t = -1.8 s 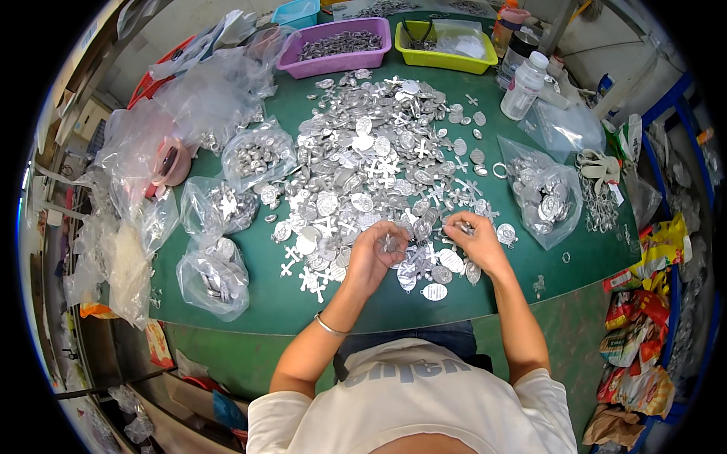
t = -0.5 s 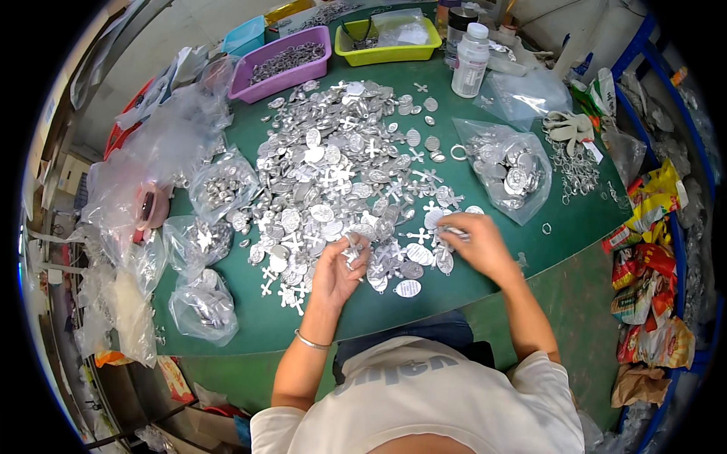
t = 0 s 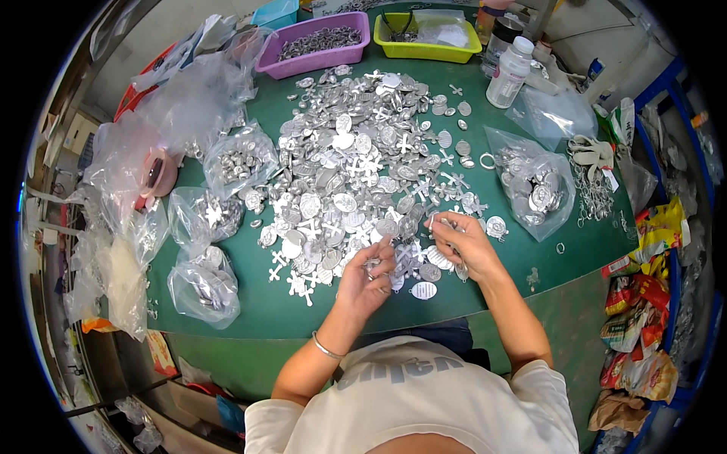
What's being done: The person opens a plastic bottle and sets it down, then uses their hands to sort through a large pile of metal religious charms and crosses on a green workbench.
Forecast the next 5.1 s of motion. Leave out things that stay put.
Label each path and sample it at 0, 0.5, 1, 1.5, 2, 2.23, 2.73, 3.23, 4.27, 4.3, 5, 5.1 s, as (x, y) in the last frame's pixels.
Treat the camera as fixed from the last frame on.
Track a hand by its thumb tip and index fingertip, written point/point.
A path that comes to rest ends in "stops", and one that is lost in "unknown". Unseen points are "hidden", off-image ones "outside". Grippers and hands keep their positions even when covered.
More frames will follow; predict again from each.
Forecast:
handful of silver crosses: (373, 268) (381, 279) (371, 277) (370, 263) (369, 249) (370, 254) (373, 265) (408, 266) (191, 223) (193, 223) hidden hidden
handful of silver crosses: (450, 230) (452, 253) (461, 232) (454, 234) (453, 233) (458, 231) (468, 227) (422, 242) hidden hidden hidden hidden
left hand: (373, 245)/(384, 237) (378, 253)/(390, 241) (393, 272)/(387, 264) (408, 261)/(397, 255) (392, 253)/(390, 246) (408, 273)/(400, 257) (372, 247)/(384, 250) (391, 246)/(410, 235) (173, 217)/(176, 214) (176, 215)/(179, 212) (238, 250)/(229, 244) (239, 244)/(226, 243)
right hand: (435, 225)/(426, 223) (436, 240)/(426, 238) (445, 233)/(447, 226) (439, 239)/(440, 236) (436, 237)/(442, 228) (430, 238)/(438, 229) (467, 203)/(460, 208) (427, 212)/(420, 218) (402, 245)/(398, 244) (402, 246)/(398, 244) (420, 255)/(419, 236) (431, 250)/(431, 232)

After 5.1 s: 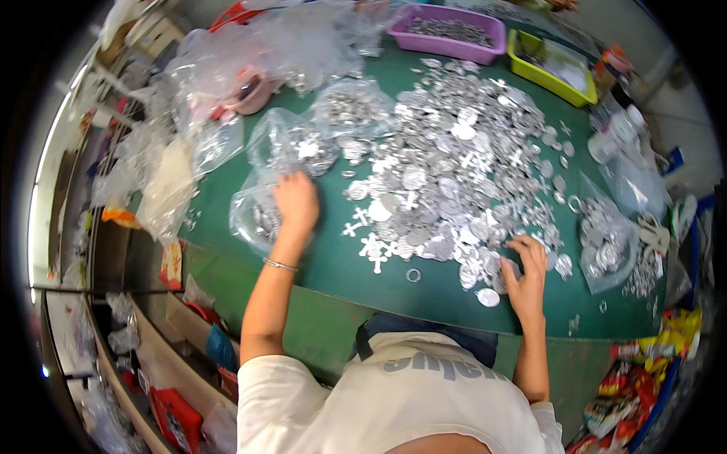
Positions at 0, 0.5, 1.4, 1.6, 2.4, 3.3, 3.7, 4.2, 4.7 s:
handful of silver crosses: hidden hidden hidden hidden hidden hidden hidden (442, 202) (444, 238)
left hand: (316, 188)/(303, 182) (377, 204)/(390, 201) (450, 250)/(450, 234) (451, 251)/(451, 239) (457, 217)/(457, 199) (459, 205)/(456, 200) (461, 219)/(454, 205) (436, 186)/(446, 191) (443, 205)/(464, 219)
right hand: (506, 263)/(514, 247) (500, 253)/(505, 228) (512, 233)/(514, 225) (535, 222)/(530, 221) (476, 218)/(487, 218) (500, 195)/(501, 201) (506, 198)/(501, 202) (474, 208)/(477, 198) (468, 221)/(471, 217)

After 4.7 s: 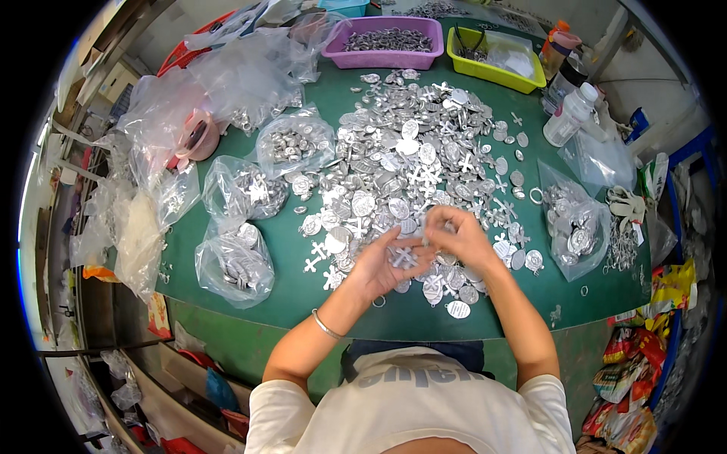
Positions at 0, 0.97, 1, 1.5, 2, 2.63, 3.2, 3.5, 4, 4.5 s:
handful of silver crosses: (403, 258) (397, 271) (396, 271) (401, 266) (405, 252) (404, 265) (404, 268) (418, 254) (382, 246) (221, 194)
left hand: (397, 225)/(421, 235) (394, 247)/(405, 239) (394, 247)/(405, 239) (395, 236)/(406, 248) (398, 224)/(416, 229) (407, 237)/(417, 243) (407, 243)/(418, 244) (410, 229)/(429, 225) (367, 218)/(379, 218) (208, 181)/(217, 178)
right hand: (423, 238)/(426, 234) (422, 218)/(426, 212) (425, 217)/(427, 211) (423, 210)/(420, 197) (424, 208)/(438, 192) (421, 187)/(423, 172) (463, 176)/(453, 176) (444, 210)/(444, 203) (436, 241)/(436, 229) (440, 235)/(438, 227)

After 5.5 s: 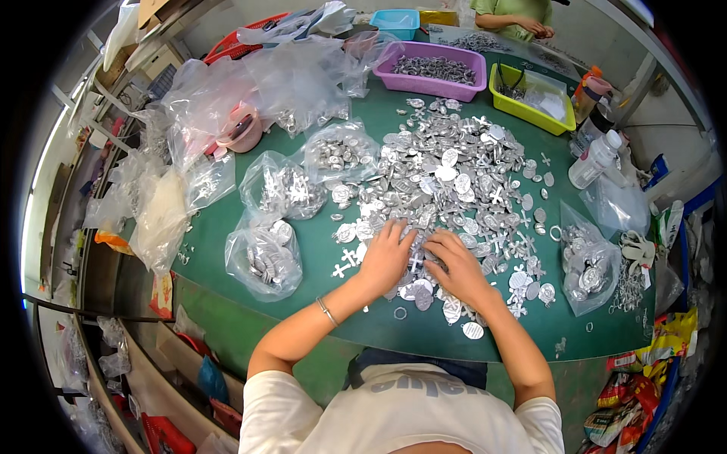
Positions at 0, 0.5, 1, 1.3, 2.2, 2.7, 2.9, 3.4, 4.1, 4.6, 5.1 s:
left hand: (407, 255)/(414, 231) (397, 274)/(406, 259) (419, 205)/(423, 202) (437, 217)/(431, 214) (425, 242)/(424, 213) (438, 293)/(450, 273) (430, 308)/(445, 292) (435, 288)/(444, 271) (454, 266)/(466, 256) (427, 229)/(421, 212) (416, 203)/(410, 200)
right hand: (431, 263)/(427, 246) (421, 253)/(422, 227) (433, 260)/(432, 240) (458, 238)/(461, 221) (617, 292)/(617, 291) (459, 287)/(463, 261) (460, 301)/(461, 282) (468, 266)/(472, 252) (452, 223)/(461, 215) (446, 224)/(454, 232) (444, 225)/(451, 227)

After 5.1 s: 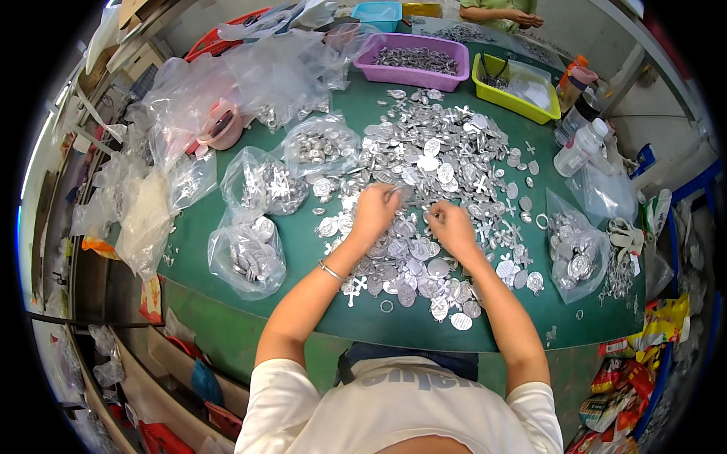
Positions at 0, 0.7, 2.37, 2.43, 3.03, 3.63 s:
handful of small oval silver medals: hidden hidden hidden hidden (404, 241) (433, 285)
left hand: (399, 194)/(393, 191) (387, 223)/(399, 214) (399, 236)/(391, 227) (399, 235)/(393, 227) (404, 226)/(412, 233) (435, 264)/(447, 271)
right hand: (428, 216)/(435, 218) (423, 226)/(418, 211) (445, 224)/(435, 226) (449, 225)/(439, 226) (460, 239)/(453, 238) (491, 249)/(494, 239)

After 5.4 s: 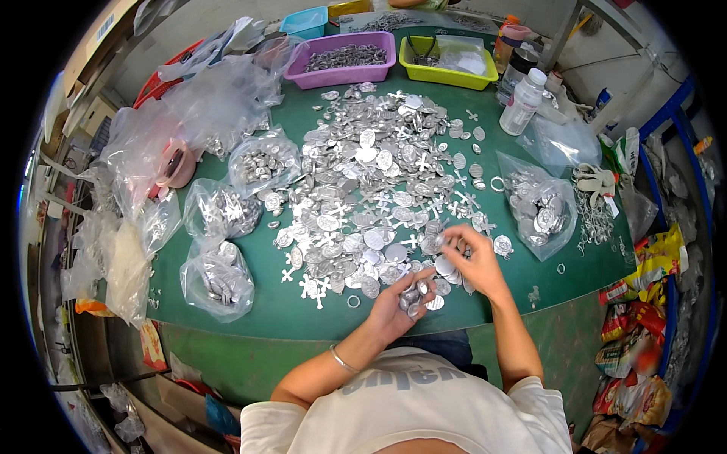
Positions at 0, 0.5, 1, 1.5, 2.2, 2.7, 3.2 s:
handful of small oval silver medals: (413, 297) (416, 306) (413, 307) (400, 298) (388, 322) (389, 325) (386, 318)
left hand: (409, 270)/(428, 275) (418, 279)/(435, 281) (415, 279)/(428, 285) (391, 269)/(409, 272) (385, 298)/(398, 303) (388, 300)/(398, 308) (384, 295)/(398, 296)
right hand: (442, 252)/(445, 240) (424, 250)/(428, 235) (424, 240)/(422, 230) (410, 272)/(406, 262) (402, 253)/(401, 248) (402, 245)/(399, 242) (407, 259)/(407, 248)

